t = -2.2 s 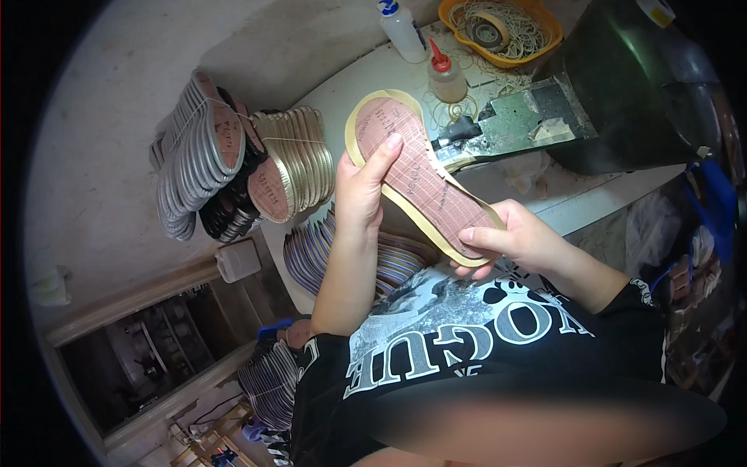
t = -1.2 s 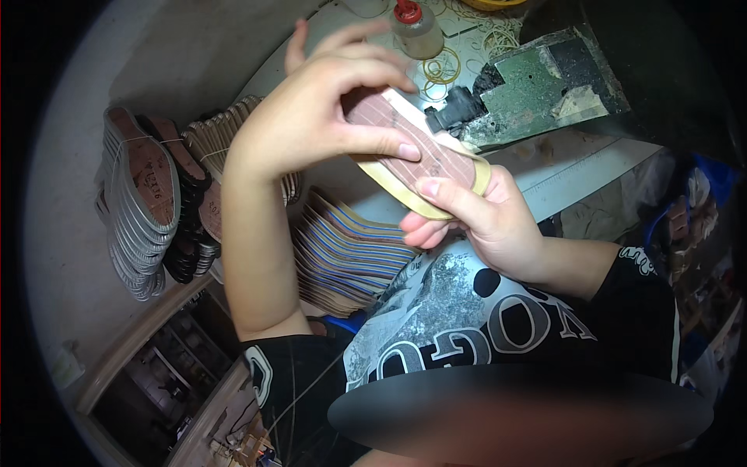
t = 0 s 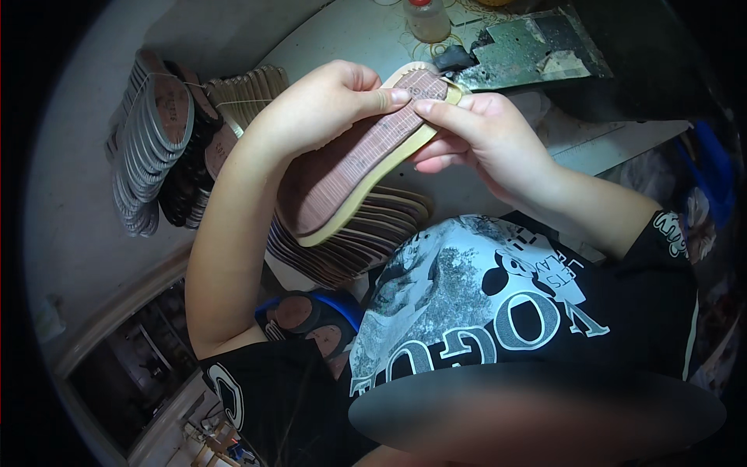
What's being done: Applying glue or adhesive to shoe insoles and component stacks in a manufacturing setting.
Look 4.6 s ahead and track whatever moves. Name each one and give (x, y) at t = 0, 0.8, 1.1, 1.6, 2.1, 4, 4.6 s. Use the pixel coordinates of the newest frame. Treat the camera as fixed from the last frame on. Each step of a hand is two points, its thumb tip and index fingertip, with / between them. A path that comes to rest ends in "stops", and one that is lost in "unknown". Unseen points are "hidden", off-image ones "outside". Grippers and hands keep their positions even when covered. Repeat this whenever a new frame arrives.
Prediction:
pink insole with beige edging: (364, 154) (461, 153) (432, 123) (431, 132) (432, 120) (446, 132) (366, 172)
left hand: (407, 101)/(387, 119) (434, 90)/(394, 139) (429, 83)/(413, 75) (422, 76)/(382, 66) (429, 117)/(413, 83) (420, 90)/(401, 124) (354, 125)/(398, 111)
right hand: (428, 100)/(410, 126) (478, 221)/(461, 202) (450, 147)/(429, 146) (448, 187)/(431, 192) (459, 152)/(430, 158) (475, 178)/(467, 190) (351, 238)/(389, 226)

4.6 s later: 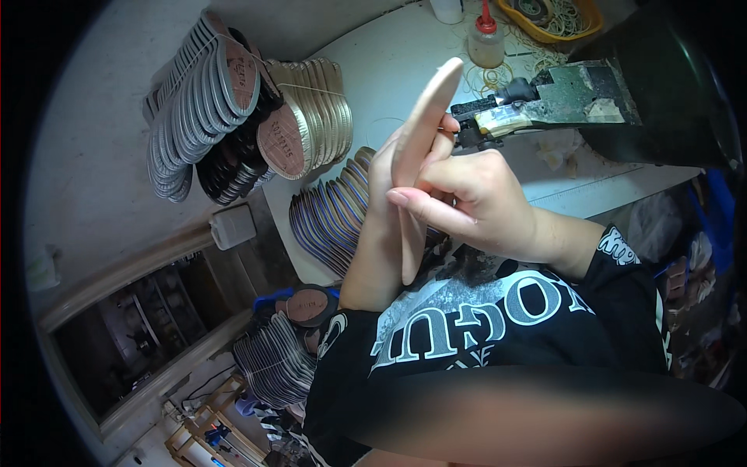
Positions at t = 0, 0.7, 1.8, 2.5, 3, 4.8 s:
pink insole with beige edging: (418, 158) (412, 159) (443, 154) stops
pink insole with beige edging: hidden hidden (395, 186) (430, 176) (453, 151) (427, 158)
left hand: (411, 117)/(447, 113) (362, 156)/(375, 141) (405, 200)/(358, 169) (401, 153)/(409, 120) (413, 91)/(414, 79) (468, 122)/(439, 133)
right hand: (401, 210)/(430, 207) (446, 188)/(441, 173) (412, 195)/(415, 191) (445, 215)/(434, 212) (483, 173)/(483, 196) (496, 122)/(473, 145)

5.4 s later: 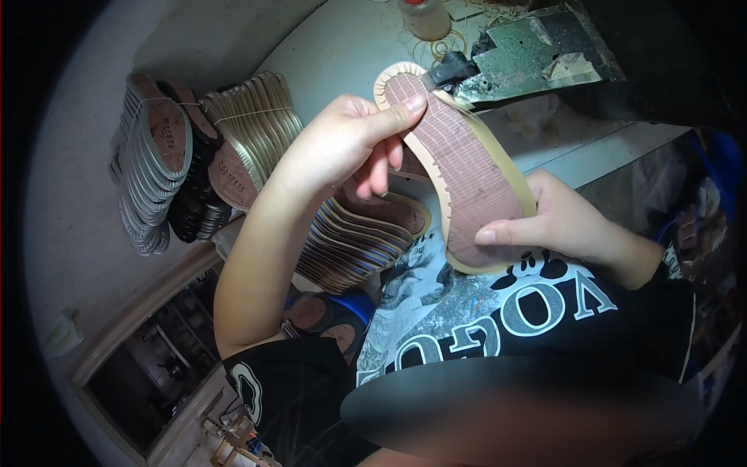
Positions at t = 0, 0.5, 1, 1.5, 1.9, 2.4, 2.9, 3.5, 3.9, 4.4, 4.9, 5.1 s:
pink insole with beige edging: (461, 167) (413, 126) (411, 128) (408, 120) (399, 133) (378, 137) (370, 140) (427, 150) (426, 136) (353, 165) (381, 205) (384, 227)
left hand: (424, 103)/(391, 160) (412, 98)/(400, 79) (394, 81)/(347, 59) (408, 116)/(395, 84) (398, 116)/(373, 110) (384, 112)/(363, 112) (378, 100)/(366, 114) (411, 119)/(397, 157) (407, 123)/(392, 147) (282, 126)/(297, 88) (446, 220)/(343, 130) (437, 216)/(368, 148)
right hand: (482, 227)/(468, 215) (434, 148)/(418, 152) (430, 178)/(416, 187) (444, 131)/(420, 154) (443, 120)/(423, 146) (431, 100)/(410, 132) (414, 92)/(400, 121) (434, 164)/(425, 153) (474, 175)/(472, 183) (408, 214)/(404, 216) (446, 227)/(407, 148) (464, 243)/(439, 160)

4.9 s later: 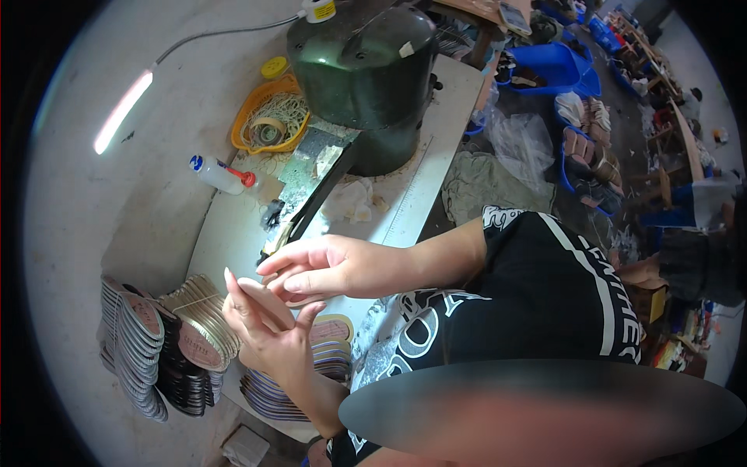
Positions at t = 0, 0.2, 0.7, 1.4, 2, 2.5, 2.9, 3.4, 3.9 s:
pink insole with beige edging: (266, 306) (275, 318) (277, 327) (275, 321) (288, 325) (275, 319) (291, 326) (300, 338) (294, 303)
left hand: (318, 302)/(230, 276) (319, 306)/(244, 279) (306, 317)/(257, 286) (299, 304)/(238, 286) (317, 326)/(258, 290) (277, 337)/(221, 320) (257, 335)/(238, 322) (259, 339)/(227, 329) (281, 342)/(255, 336)
right hand: (292, 292)/(263, 270) (297, 290)/(278, 266) (293, 309)/(266, 295) (270, 294)/(264, 302) (314, 304)/(319, 297) (344, 344)/(318, 332) (340, 337)/(334, 348) (352, 347)/(349, 359) (344, 313)/(311, 291)

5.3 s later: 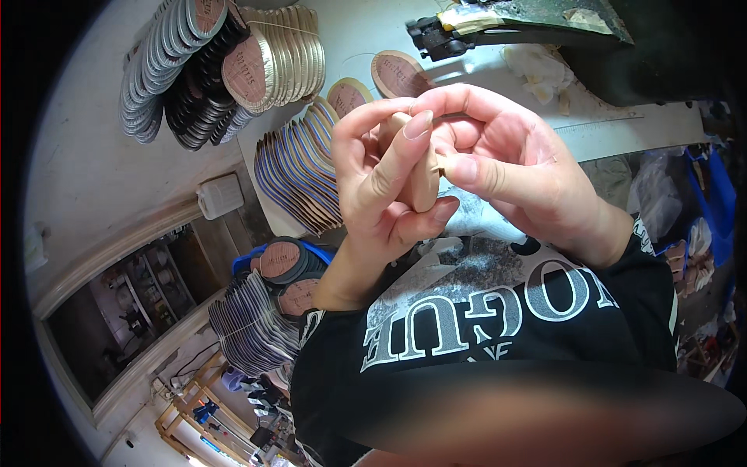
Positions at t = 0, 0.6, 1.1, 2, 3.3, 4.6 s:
pink insole with beige edging: (418, 163) (410, 177) (398, 173) (382, 175) (325, 195) (292, 187)
left hand: (467, 205)/(438, 122) (455, 201)/(425, 123) (443, 191)/(415, 123) (446, 205)/(421, 139) (388, 208)/(337, 153) (218, 198)/(285, 82)
right hand: (460, 167)/(403, 110) (441, 172)/(394, 114) (425, 169)/(382, 109) (425, 179)/(398, 153) (366, 206)/(400, 167) (312, 154)/(260, 87)

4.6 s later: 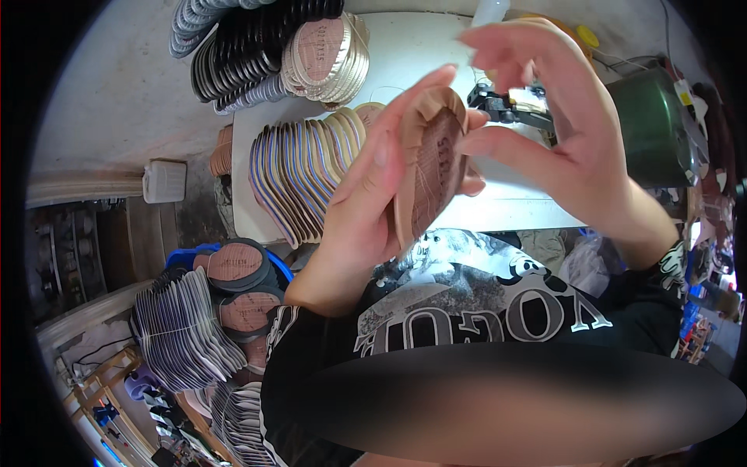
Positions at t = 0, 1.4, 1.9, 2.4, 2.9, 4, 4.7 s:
pink insole with beige edging: (430, 161) (354, 152) (375, 125) (416, 156) (430, 159) (432, 163) (444, 161)
white glue bottle with blue cap: (490, 12) (486, 19) (431, 20) (409, 68) (430, 66) (445, 64) (447, 66)
left hand: (373, 126)/(439, 76) (301, 114)/(358, 93) (293, 96)/(356, 58) (329, 110)/(402, 81) (349, 108)/(425, 82) (355, 105)/(424, 80) (362, 109)/(441, 86)
right hand: (474, 143)/(467, 71) (486, 12)/outside (438, 31)/outside (442, 88)/(382, 43) (462, 93)/(406, 39) (483, 75)/(420, 37) (485, 87)/(420, 38)

